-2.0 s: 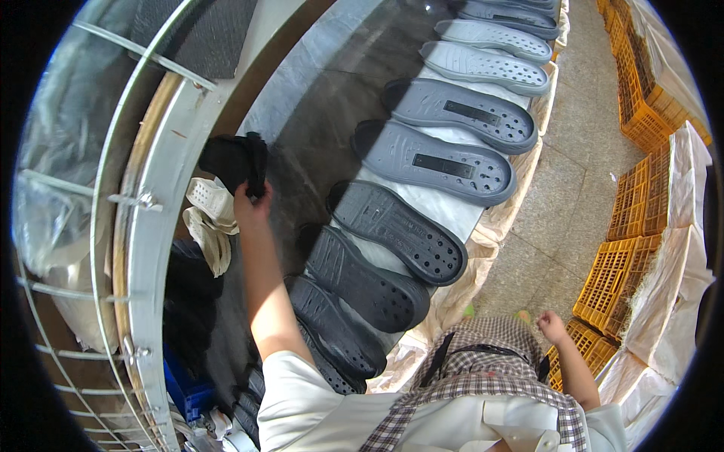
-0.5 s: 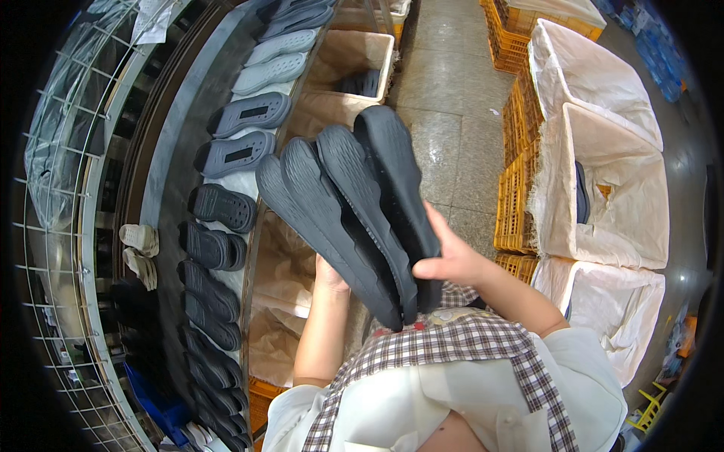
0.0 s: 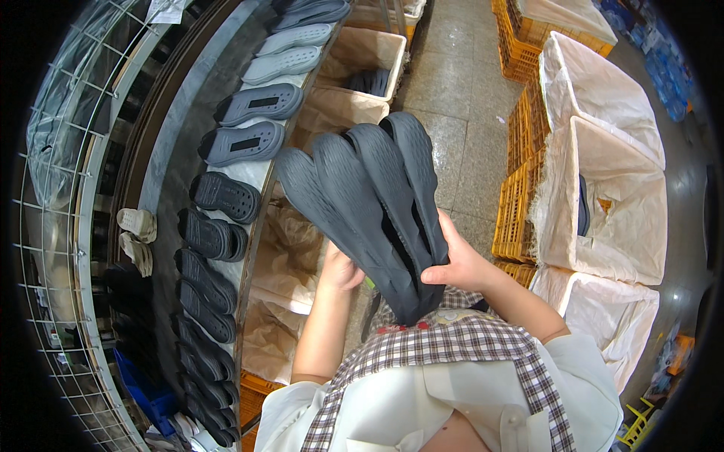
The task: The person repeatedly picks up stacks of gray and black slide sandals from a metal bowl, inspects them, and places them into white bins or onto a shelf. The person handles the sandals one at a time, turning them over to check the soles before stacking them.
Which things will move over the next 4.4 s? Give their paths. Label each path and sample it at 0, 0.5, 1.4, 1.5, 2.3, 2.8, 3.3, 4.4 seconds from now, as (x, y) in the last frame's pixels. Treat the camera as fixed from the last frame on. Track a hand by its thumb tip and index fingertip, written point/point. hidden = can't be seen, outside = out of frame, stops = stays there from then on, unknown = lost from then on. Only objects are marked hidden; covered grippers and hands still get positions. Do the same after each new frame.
stack of dark gray sandal soles: (371, 212) (369, 209) (395, 232) (395, 234) (383, 243) (400, 231) (368, 237) (388, 346)
single dark gray sandal sole: (207, 234) (207, 234) (207, 234) (207, 234) (207, 234) (207, 234) (207, 234) (389, 333)
left hand: (359, 236)/(366, 215) (344, 227)/(360, 209) (361, 232)/(376, 220) (366, 234)/(381, 224) (366, 236)/(377, 219) (384, 231)/(359, 224) (234, 252)/(217, 248) (353, 382)/(346, 350)
right hand: (421, 277)/(421, 205) (414, 280)/(425, 203) (446, 213)/(424, 202) (456, 213)/(426, 204) (441, 262)/(418, 213) (418, 223)/(401, 209) (382, 223)/(360, 227) (358, 341)/(361, 345)

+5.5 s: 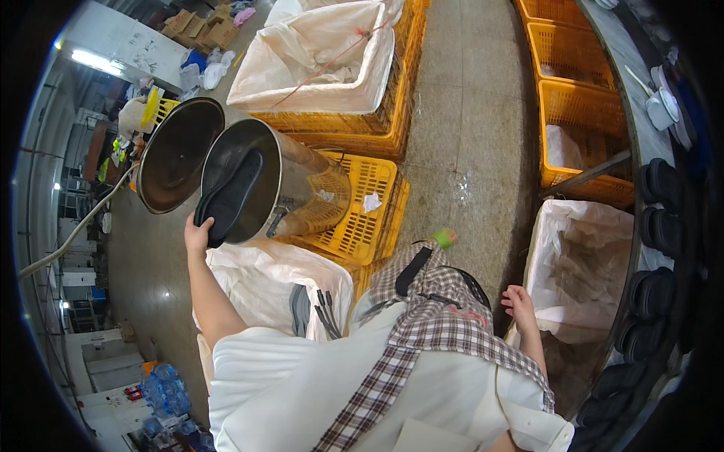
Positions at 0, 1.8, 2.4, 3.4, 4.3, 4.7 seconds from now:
stack of dark gray sandal soles: (230, 198) hidden hidden (530, 396) outside outside
left hand: (211, 218)/(198, 209) (373, 169)/(364, 154) (408, 124)/(400, 122) (527, 386)/(516, 382) outside outside
right hand: (511, 289)/(509, 288) (485, 328)/(486, 327) (487, 342)/(484, 341) (491, 412)/(493, 395) outside outside

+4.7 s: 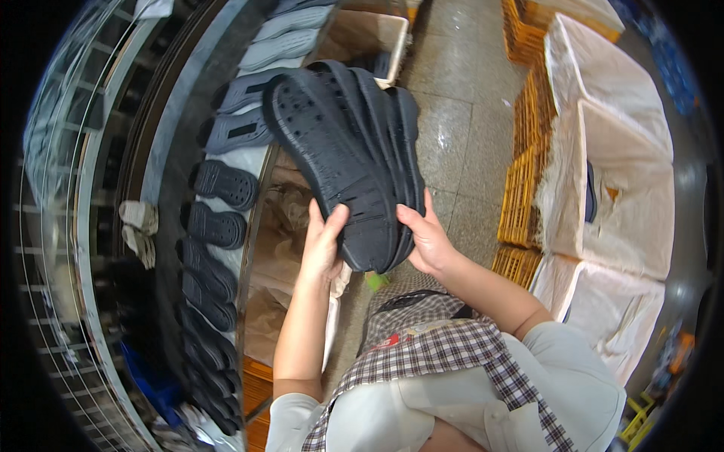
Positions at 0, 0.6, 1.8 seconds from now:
stack of dark gray sandal soles: (345, 164) (316, 170) (309, 176)
left hand: (345, 207)/(334, 188) (294, 213)/(309, 197) (281, 218)/(298, 203)
right hand: (398, 208)/(404, 179) (388, 202)/(380, 178) (370, 224)/(376, 186)

